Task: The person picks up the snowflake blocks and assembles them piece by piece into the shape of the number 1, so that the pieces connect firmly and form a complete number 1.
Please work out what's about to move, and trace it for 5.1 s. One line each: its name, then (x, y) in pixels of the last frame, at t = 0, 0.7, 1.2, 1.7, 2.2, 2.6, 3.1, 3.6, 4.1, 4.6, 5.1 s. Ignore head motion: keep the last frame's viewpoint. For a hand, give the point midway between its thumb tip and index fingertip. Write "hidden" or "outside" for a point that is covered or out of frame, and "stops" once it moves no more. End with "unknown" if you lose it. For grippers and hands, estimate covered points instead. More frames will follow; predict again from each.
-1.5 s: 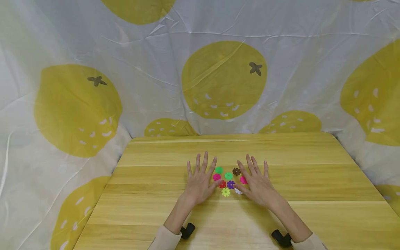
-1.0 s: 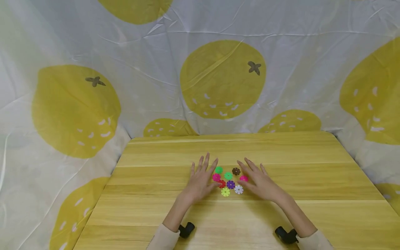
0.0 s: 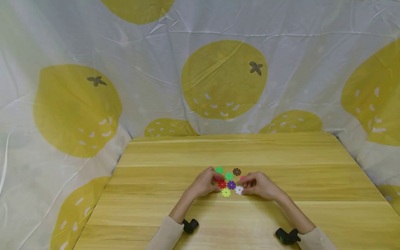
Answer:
red snowflake block: (223, 185) (221, 188) (219, 187) (221, 184) (224, 183) (224, 180) (225, 178) (224, 178) (224, 177) (222, 175) (219, 176)
white snowflake block: (239, 190) (239, 190) (241, 187) (238, 183) (232, 182) (232, 180) (231, 177) (230, 177) (230, 177) (228, 177) (226, 178)
left hand: (219, 186) (217, 191) (216, 189) (217, 184) (219, 183) (221, 180) (221, 178) (219, 178) stops
right hand: (236, 190) (236, 191) (236, 188) (235, 183) (229, 182) (228, 179) (229, 177) (227, 177) stops

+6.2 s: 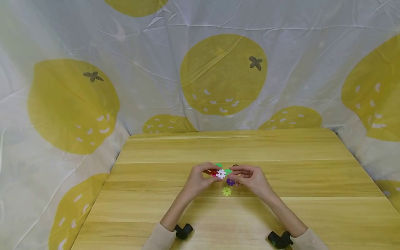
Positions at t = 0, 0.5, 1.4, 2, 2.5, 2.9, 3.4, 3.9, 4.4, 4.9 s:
pink snowflake block: hidden (241, 180) (242, 179) (244, 180) (241, 179) (235, 177) (231, 177) (229, 175) stops
right hand: (227, 174) (237, 175) (239, 178) (240, 182) (237, 180) (231, 177) (227, 177) stops

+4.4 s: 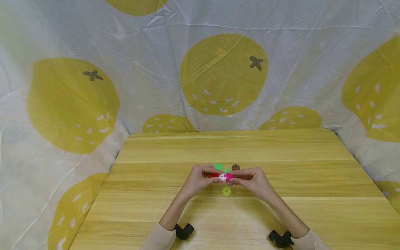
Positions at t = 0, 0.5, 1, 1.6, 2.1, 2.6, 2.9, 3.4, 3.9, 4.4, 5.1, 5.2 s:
red snowflake block: (214, 175) (213, 174) (212, 176) (209, 177) (208, 176) (202, 175) stops
white snowflake block: (223, 177) (220, 176) (219, 178) (216, 177) (215, 175) (209, 173) stops
pink snowflake block: (229, 178) (227, 177) (226, 179) (224, 179) (222, 177) (216, 174) (216, 175) stops

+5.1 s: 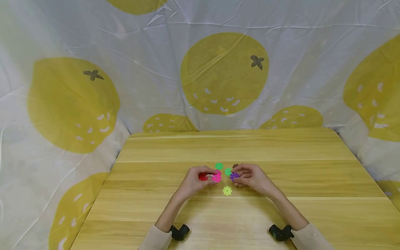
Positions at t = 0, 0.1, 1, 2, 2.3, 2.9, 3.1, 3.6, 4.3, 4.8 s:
white snowflake block: (210, 176) (210, 176) (212, 174) (210, 176) (210, 173) (210, 175) (210, 174) (208, 176) (203, 174) (200, 176)
pink snowflake block: (217, 178) (217, 178) (220, 176) (217, 178) (218, 175) (218, 176) (217, 175) (215, 175) (210, 172) (207, 174)
purple snowflake block: (234, 177) (234, 177) (228, 176) (223, 177) (224, 173) (224, 176) (223, 176) (222, 175) (217, 172) (213, 174)
right hand: (230, 177) (230, 177) (223, 177) (218, 177) (221, 174) (222, 177) (221, 176) (220, 174) (223, 174) (225, 183)

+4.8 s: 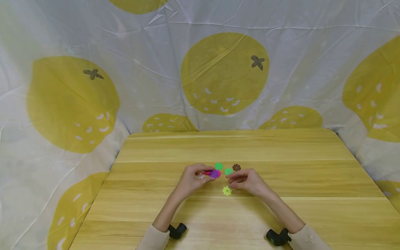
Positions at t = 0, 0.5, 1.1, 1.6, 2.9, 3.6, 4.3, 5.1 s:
yellow snowflake block: (227, 190) (227, 190) (227, 190) (229, 186) (228, 175) (225, 175) stops
right hand: (225, 183) (223, 189) (223, 191) (225, 187) (224, 175) stops

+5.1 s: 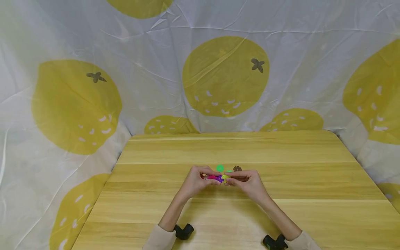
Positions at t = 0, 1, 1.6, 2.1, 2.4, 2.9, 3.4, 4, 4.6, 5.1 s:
pink snowflake block: (212, 177) (211, 178) (210, 179) (205, 176) stops
purple snowflake block: (219, 178) (218, 179) (217, 177) (211, 175) (209, 175) (209, 176) stops
yellow snowflake block: (225, 178) (225, 179) (223, 177) (217, 175) (216, 175) (216, 176) (216, 177) (217, 177) stops
brown snowflake block: (238, 169) (238, 169) (238, 169) (238, 169) (238, 169) (238, 169) (238, 171) (241, 171) (232, 173) (228, 176)
right hand: (223, 178) (223, 177) (223, 177) (232, 169) (235, 170) (234, 169) (234, 172) (237, 171) (228, 174) (225, 177)

